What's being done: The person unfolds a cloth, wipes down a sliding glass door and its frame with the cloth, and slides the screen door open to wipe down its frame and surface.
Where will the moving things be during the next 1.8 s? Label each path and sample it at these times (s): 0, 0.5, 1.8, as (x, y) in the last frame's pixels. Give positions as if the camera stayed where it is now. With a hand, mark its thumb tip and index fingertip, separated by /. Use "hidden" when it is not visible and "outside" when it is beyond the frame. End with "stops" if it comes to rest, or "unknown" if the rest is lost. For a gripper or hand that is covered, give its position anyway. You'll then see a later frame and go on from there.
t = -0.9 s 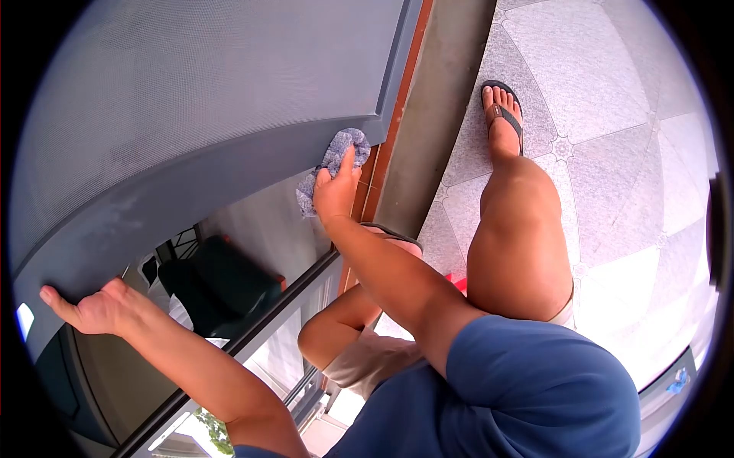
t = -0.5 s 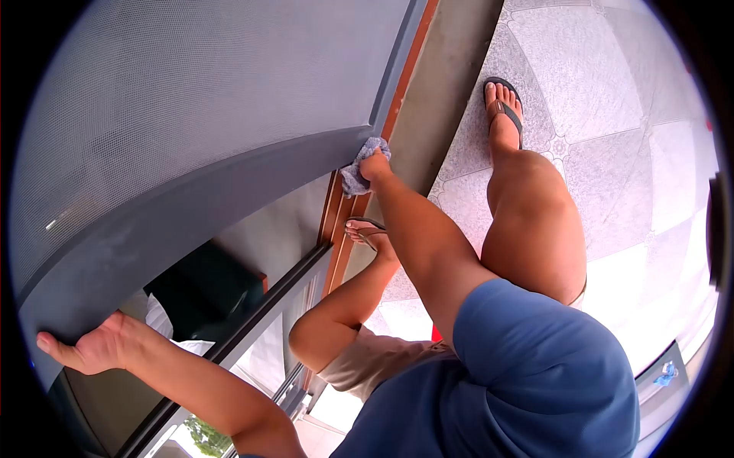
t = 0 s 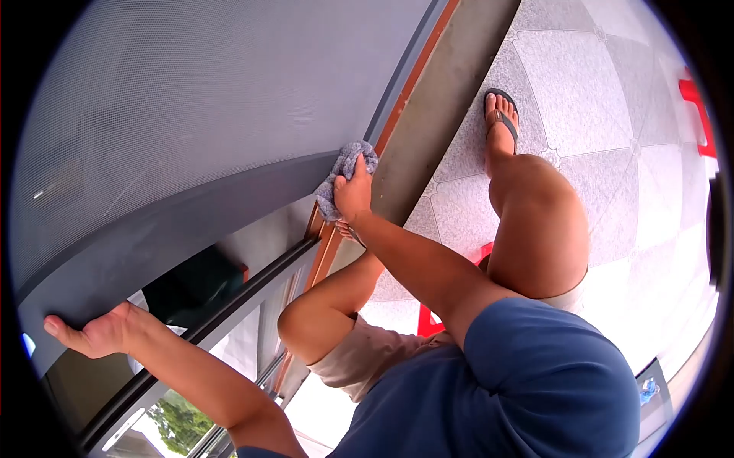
gray-purple cloth: (345, 174) (363, 169) (375, 169)
gray-framed sliding screen door: (201, 137) (217, 153) (231, 143)
left hand: (50, 322)/(47, 291) (54, 337)/(44, 320) (49, 332)/(38, 312)
right hand: (341, 179)/(362, 153) (362, 164)/(369, 160) (380, 177)/(384, 150)

